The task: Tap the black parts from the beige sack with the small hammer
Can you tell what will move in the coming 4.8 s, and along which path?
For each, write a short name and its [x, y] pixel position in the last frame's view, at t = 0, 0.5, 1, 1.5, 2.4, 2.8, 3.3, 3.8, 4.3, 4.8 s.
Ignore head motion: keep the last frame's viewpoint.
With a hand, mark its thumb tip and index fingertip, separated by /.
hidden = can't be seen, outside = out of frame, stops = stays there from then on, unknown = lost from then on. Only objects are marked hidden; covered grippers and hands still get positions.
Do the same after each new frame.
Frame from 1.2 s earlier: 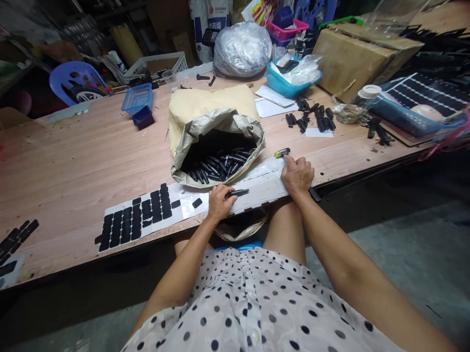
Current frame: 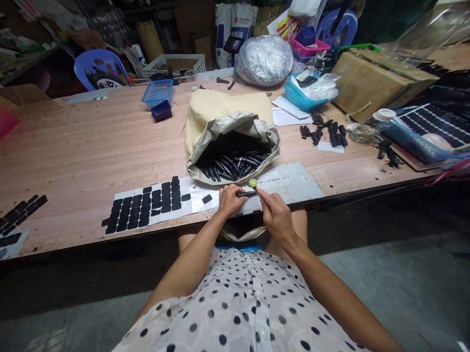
small yellow-headed hammer: [257, 190] [287, 174] [293, 165] [292, 165] [290, 164] [291, 164] [291, 164] [289, 171] [250, 200] [267, 189]
black plastic clip part: [245, 194] [246, 195] [253, 201] hidden hidden hidden hidden hidden hidden hidden
black plastic clip part: hidden hidden hidden hidden [217, 177] [247, 196] stops
left hand: [245, 198]/[245, 195] [242, 199]/[245, 194] [247, 208]/[250, 204] [250, 239]/[253, 228] [222, 182]/[223, 179] [247, 201]/[248, 197] [241, 201]/[242, 195] stops
right hand: [262, 201]/[253, 191] [290, 182]/[284, 173] [295, 173]/[292, 168] [294, 174]/[292, 168] [292, 173]/[291, 167] [292, 173]/[291, 166] [292, 173]/[291, 167] [290, 181]/[285, 170] [257, 207]/[246, 198] [274, 197]/[265, 186]

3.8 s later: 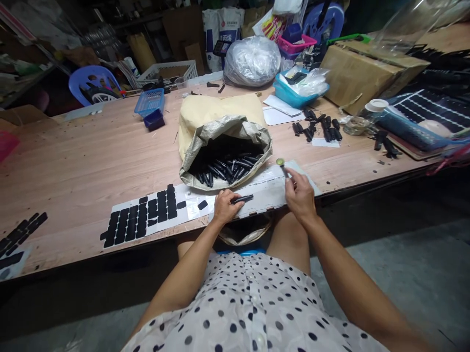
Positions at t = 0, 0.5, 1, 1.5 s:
small yellow-headed hammer: [284, 170] [247, 203] [263, 190] [287, 160]
right hand: [286, 180]/[281, 169] [254, 209]/[243, 201] [270, 198]/[260, 187] [291, 167]/[287, 162]

